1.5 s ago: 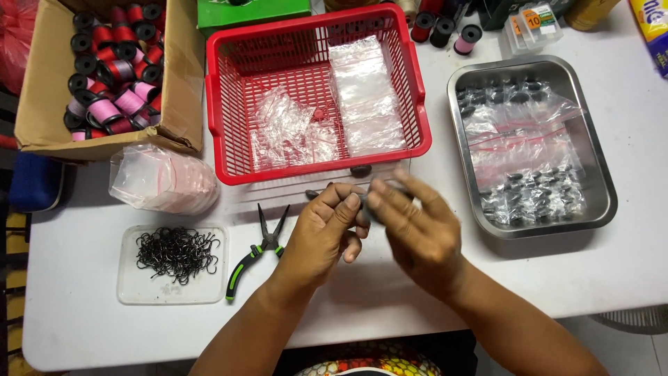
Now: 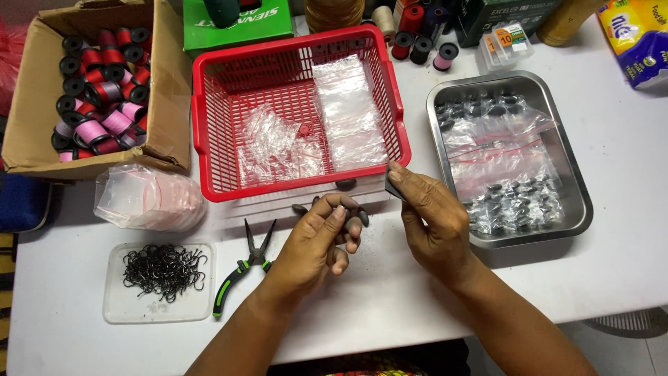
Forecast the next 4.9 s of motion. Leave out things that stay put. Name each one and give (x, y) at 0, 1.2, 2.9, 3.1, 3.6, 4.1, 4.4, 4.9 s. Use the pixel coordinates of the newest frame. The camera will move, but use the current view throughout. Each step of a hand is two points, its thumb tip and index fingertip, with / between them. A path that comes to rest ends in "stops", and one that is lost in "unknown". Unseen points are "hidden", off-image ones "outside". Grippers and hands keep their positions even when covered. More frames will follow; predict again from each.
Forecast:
small gray sandpaper piece: (394, 187) (380, 195) (380, 195) (379, 195) (380, 194) (365, 189) (358, 200) (340, 222)
left hand: (340, 207)/(355, 203) (339, 208)/(348, 202) (338, 207)/(348, 199) (339, 208)/(349, 200) (342, 207)/(350, 202) (337, 203)/(346, 196) (332, 199)/(341, 198) (334, 199)/(347, 203)
right hand: (403, 192)/(387, 174) (392, 200)/(376, 182) (391, 201)/(375, 183) (392, 200)/(376, 182) (390, 200)/(372, 180) (378, 200)/(366, 173) (368, 207)/(353, 186) (355, 223)/(334, 208)

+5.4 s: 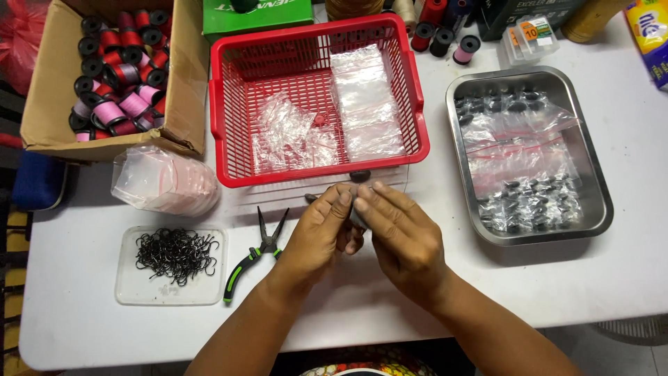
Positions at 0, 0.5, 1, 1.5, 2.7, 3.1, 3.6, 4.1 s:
small gray sandpaper piece: (357, 216) (374, 195) (367, 198) (369, 192) (401, 172) (398, 176) (385, 187) (372, 205)
left hand: (348, 189)/(365, 198) (345, 190)/(363, 206) (348, 190)/(362, 200) (346, 189)/(360, 196) (350, 196)/(367, 182) (355, 197)/(363, 182) (356, 194)/(365, 185) (359, 199)/(366, 192)
right hand: (375, 214)/(352, 199) (384, 202)/(370, 183) (380, 206)/(362, 188) (387, 198)/(369, 179) (411, 179)/(396, 159) (408, 182)/(394, 161) (395, 199)/(383, 174) (382, 208)/(365, 193)

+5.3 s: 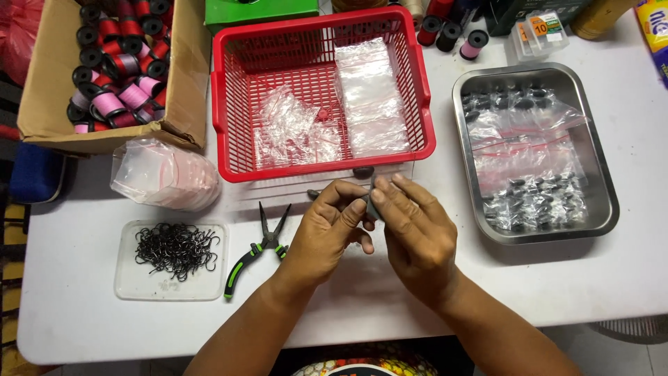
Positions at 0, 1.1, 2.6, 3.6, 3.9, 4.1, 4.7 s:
small gray sandpaper piece: (374, 206) (374, 209) (390, 189) (378, 206) (374, 207) stops
right hand: (389, 206)/(368, 192) (392, 211)/(372, 199) (403, 195)/(385, 179) (389, 208)/(373, 189) (388, 218)/(375, 198) stops

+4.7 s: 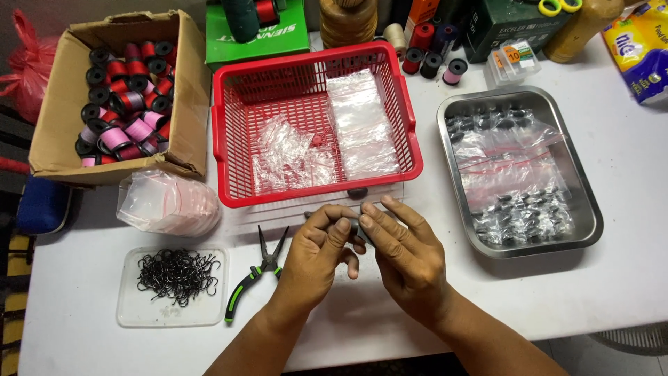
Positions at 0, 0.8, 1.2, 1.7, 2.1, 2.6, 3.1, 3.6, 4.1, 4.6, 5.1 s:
small gray sandpaper piece: (364, 232) (363, 229) (357, 240) (356, 243) (365, 231) (368, 230) (374, 219) (377, 209) (359, 224) stops
left hand: (348, 223)/(360, 220) (349, 223)/(358, 217) (347, 221)/(358, 223) (344, 221)/(357, 232) (344, 222)/(353, 233) (342, 219)/(350, 236) (340, 214)/(354, 222) (343, 213)/(353, 205) (345, 215)/(355, 208) (344, 213)/(354, 221) (343, 212)/(352, 225)
right hand: (379, 239)/(365, 221) (374, 241)/(362, 223) (372, 246)/(358, 230) (372, 247)/(356, 233) (376, 239)/(362, 223) (376, 244)/(361, 229) (384, 221)/(370, 204) (386, 218)/(374, 196) (371, 232)/(353, 215) (371, 233)/(351, 220) (374, 229)/(356, 213)

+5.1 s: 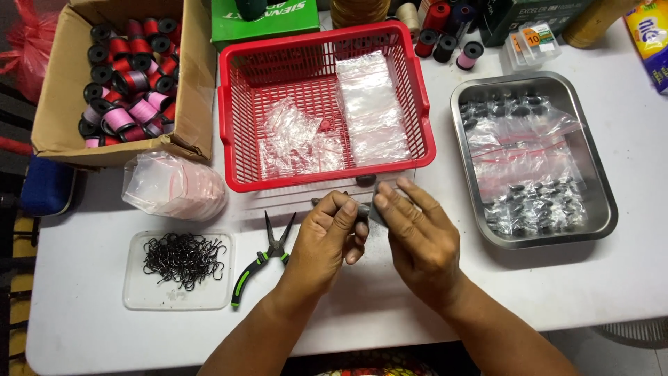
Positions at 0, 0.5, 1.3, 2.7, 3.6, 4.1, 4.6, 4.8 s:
small gray sandpaper piece: (376, 213) (367, 222) (371, 219) (382, 204) (368, 229) (378, 215) (367, 227) (379, 215)
left hand: (355, 198)/(364, 212) (351, 199)/(361, 200) (360, 205)/(371, 203) (360, 204)/(371, 198) (359, 205)/(369, 197) (361, 206)/(371, 197) (355, 201)/(367, 200) (356, 204)/(368, 203)
right hand: (388, 216)/(370, 198) (384, 219)/(365, 204) (383, 219)/(368, 205) (395, 209)/(382, 189) (385, 227)/(365, 217) (388, 223)/(368, 209) stops

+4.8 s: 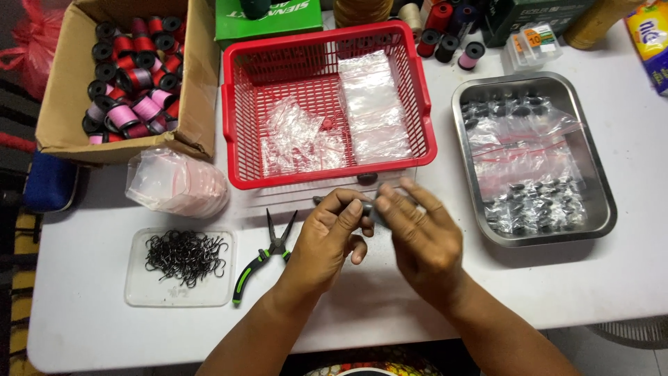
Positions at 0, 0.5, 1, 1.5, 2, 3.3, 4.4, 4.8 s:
gray oval fishing sinker: (365, 208) (369, 206) (365, 205) (367, 208) (367, 205) (363, 212) (367, 219) (356, 218)
small gray sandpaper piece: (380, 212) (393, 203) (377, 214) (378, 214) (387, 206) (371, 224) (380, 212) (364, 228)
left hand: (358, 202)/(369, 201) (360, 203)/(369, 197) (365, 207)/(371, 195) (369, 210)/(373, 199) (364, 206)/(371, 200) (360, 206)/(370, 219) (356, 203)/(375, 218) (351, 199)/(370, 222)
right hand: (388, 221)/(368, 207) (407, 206)/(392, 187) (391, 218)/(373, 202) (393, 217)/(373, 199) (399, 212)/(383, 194) (387, 230)/(375, 213) (393, 217)/(373, 203) (381, 224)/(363, 212)

